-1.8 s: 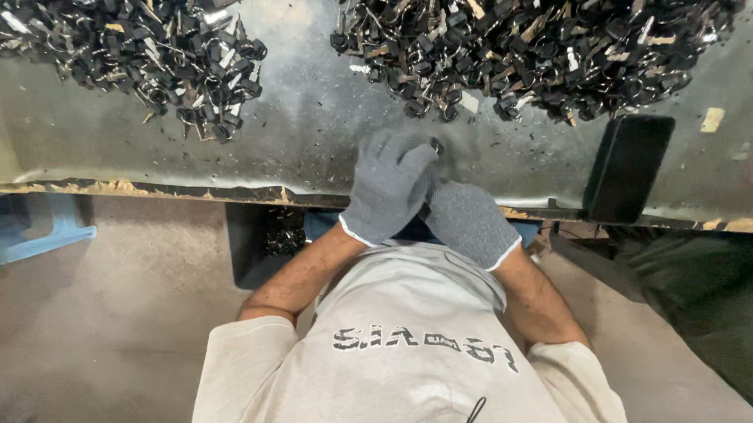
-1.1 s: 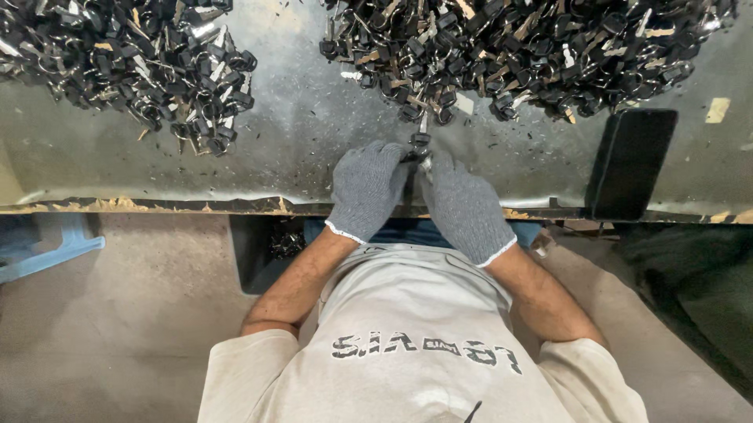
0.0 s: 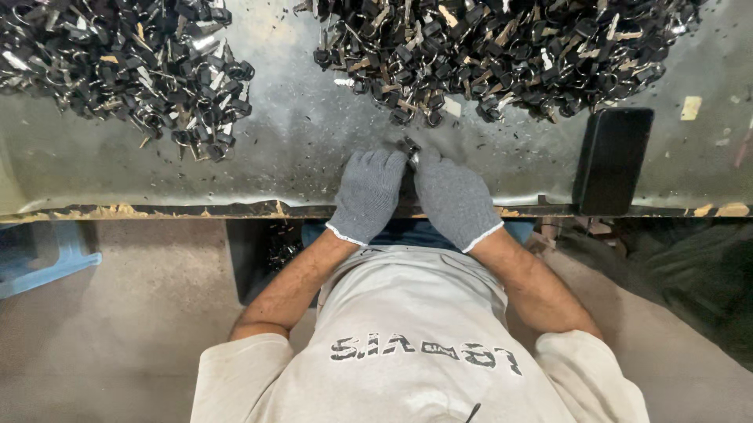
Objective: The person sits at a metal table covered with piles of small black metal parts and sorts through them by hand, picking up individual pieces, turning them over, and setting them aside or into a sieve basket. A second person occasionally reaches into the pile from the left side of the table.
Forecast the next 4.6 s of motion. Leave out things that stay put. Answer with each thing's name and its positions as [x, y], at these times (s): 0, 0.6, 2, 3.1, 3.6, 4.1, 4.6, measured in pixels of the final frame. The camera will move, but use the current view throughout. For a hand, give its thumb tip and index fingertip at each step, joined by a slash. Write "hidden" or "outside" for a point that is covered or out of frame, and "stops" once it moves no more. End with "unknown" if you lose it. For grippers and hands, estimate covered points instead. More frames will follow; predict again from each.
small trimming knife: [415, 159] [412, 176] [422, 188] hidden [426, 153] [418, 171] [426, 166]
left hand: [398, 173]/[401, 158] [393, 180]/[407, 150] [395, 175]/[405, 156] [399, 173]/[403, 156] [399, 168]/[401, 141] [397, 175]/[399, 156] [406, 178]/[398, 177]
right hand: [420, 176]/[430, 162] [422, 183]/[430, 175] [414, 201]/[428, 179] [426, 173]/[434, 167] [423, 171]/[434, 155] [423, 179]/[435, 163] [425, 182]/[434, 166]

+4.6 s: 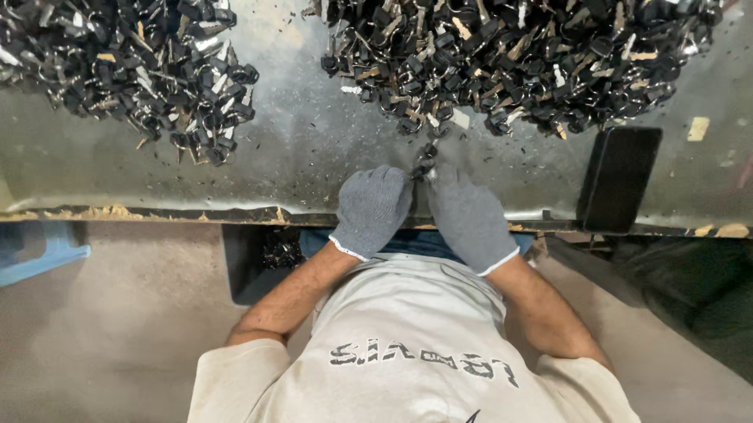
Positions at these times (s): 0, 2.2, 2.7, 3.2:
smaller pile of black-headed keys: [132, 68] [60, 81] [65, 71] [59, 61]
left hand: [409, 187]/[402, 185] [141, 88]/[85, 46] [42, 109]/outside outside
right hand: [429, 191]/[438, 175] [434, 185]/[446, 142] [432, 184]/[444, 147] [431, 183]/[445, 149]

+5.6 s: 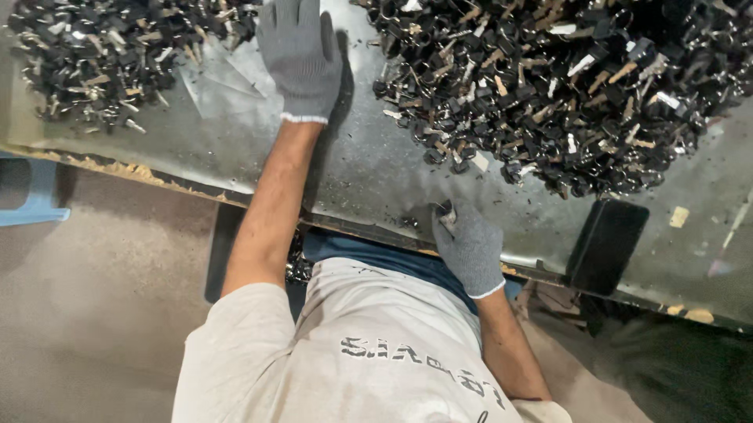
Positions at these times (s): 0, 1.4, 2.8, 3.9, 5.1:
small trimming knife: [447, 217] [461, 232] [446, 203] [444, 196] [433, 207]
black-headed keys on a ring: hidden [430, 228] [438, 186] [435, 187] [279, 115]
left hand: [338, 30]/[327, 3] [437, 238]/[441, 221] [419, 199]/[426, 180] [416, 202]/[425, 173] [422, 167]/[414, 152]
right hand: [437, 217]/[449, 210] [435, 244]/[454, 218] [439, 212]/[452, 193] [431, 212]/[446, 198] [433, 218]/[449, 199]

